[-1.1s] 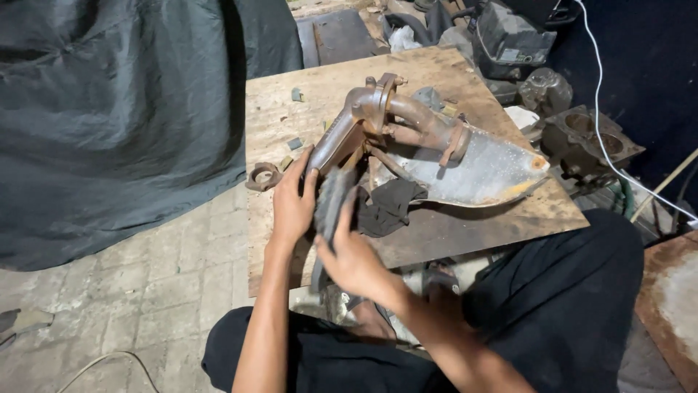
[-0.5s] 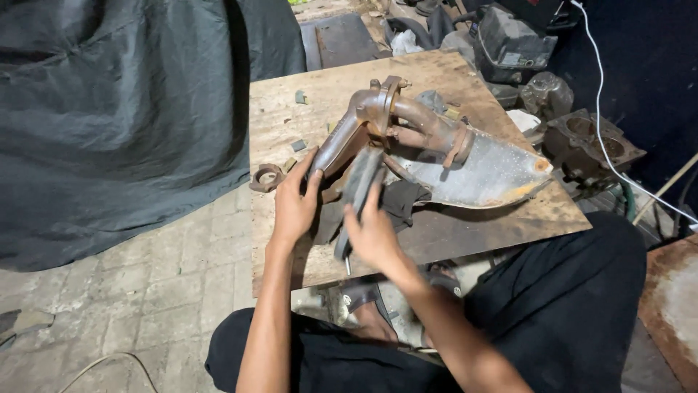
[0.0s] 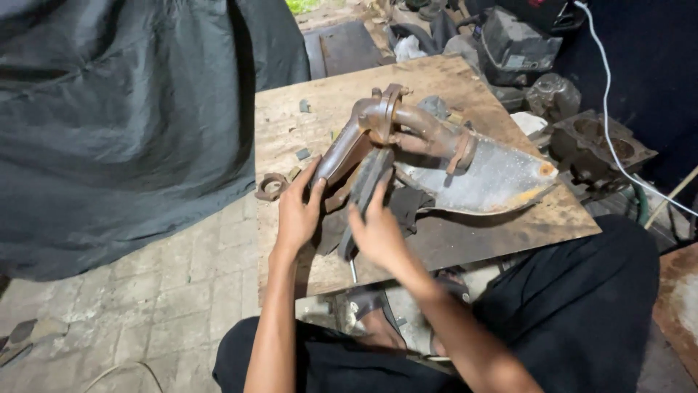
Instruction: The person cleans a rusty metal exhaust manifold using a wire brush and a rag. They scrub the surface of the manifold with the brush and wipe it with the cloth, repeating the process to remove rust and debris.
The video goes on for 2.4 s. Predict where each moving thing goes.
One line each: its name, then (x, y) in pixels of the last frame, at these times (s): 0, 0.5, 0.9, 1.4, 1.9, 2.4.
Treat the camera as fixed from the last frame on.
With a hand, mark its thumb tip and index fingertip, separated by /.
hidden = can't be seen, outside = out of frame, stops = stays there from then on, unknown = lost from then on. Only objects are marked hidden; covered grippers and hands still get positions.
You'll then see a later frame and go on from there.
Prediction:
gray wire brush: (364, 200) (350, 224) (351, 226) (364, 200) (363, 194) (357, 222)
right hand: (344, 208)/(377, 177) (337, 231)/(370, 191) (338, 238)/(368, 196) (347, 216)/(377, 176) (347, 209)/(376, 172) (344, 233)/(373, 186)

